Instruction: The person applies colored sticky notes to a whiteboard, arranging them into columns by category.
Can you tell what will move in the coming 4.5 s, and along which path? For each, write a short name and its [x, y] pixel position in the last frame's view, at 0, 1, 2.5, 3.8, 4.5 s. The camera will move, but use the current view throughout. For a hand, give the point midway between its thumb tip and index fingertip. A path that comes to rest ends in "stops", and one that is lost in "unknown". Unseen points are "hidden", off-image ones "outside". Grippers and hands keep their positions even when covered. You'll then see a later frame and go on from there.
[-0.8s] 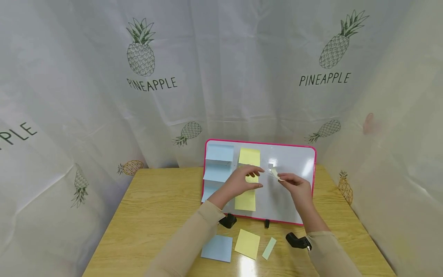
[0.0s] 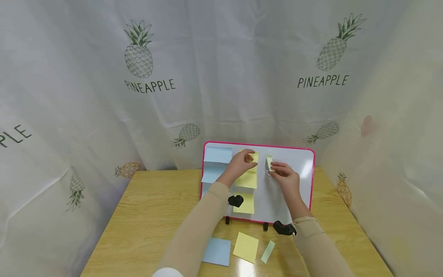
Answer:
left hand: [259, 159] [266, 161] [269, 161] [272, 162] [278, 178]
right hand: [272, 169] [272, 169] [272, 171] [277, 191] [282, 204]

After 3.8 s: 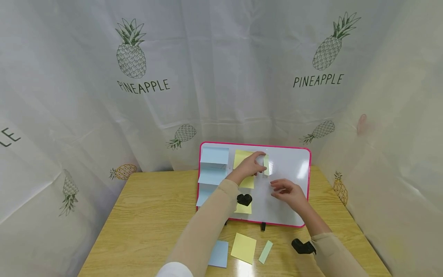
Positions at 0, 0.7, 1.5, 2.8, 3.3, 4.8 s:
left hand: [269, 162] [275, 178] [271, 208] [262, 256] [260, 261] [265, 261]
right hand: [274, 191] [279, 204] [279, 214] [268, 255] [266, 259] [270, 249]

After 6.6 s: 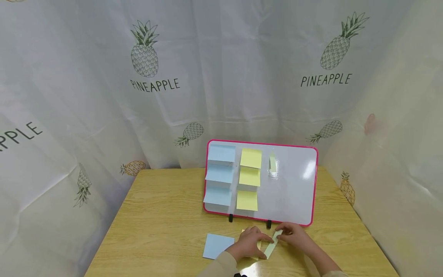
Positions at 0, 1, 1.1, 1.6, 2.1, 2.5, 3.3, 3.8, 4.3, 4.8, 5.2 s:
narrow pale green sticky note: [277, 235] [277, 230] [277, 229] [278, 227] [279, 224] [281, 216] [275, 198] [275, 190] [274, 183] stops
left hand: [273, 255] [273, 253] [273, 253] [274, 252] [274, 253] [273, 253] [273, 217] [269, 187] stops
right hand: [279, 238] [278, 231] [279, 230] [280, 227] [282, 223] [286, 216] [283, 203] [279, 196] [277, 190] [275, 190] [274, 190]

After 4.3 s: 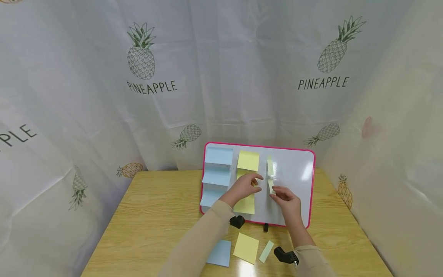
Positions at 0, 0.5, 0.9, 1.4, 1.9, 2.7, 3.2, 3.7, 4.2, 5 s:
left hand: [265, 187] [266, 188] [266, 187] [268, 185] [269, 185] [273, 199] [268, 220] [264, 245] [262, 256] [265, 259]
right hand: [274, 193] [272, 193] [271, 193] [270, 196] [272, 208] [274, 244] [272, 248] [270, 257] [269, 257] [271, 250]

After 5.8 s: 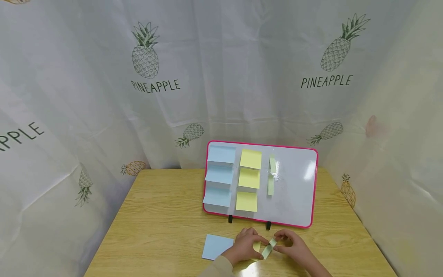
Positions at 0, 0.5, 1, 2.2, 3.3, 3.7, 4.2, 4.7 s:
narrow pale green sticky note: [271, 244] [277, 240] [278, 236] [280, 230] [285, 226] [284, 218] [278, 208] [273, 205]
left hand: [269, 256] [270, 255] [270, 254] [270, 252] [270, 252] [269, 242] [265, 216] [262, 206]
right hand: [277, 245] [279, 241] [281, 237] [284, 230] [292, 224] [291, 218] [284, 215] [277, 214]

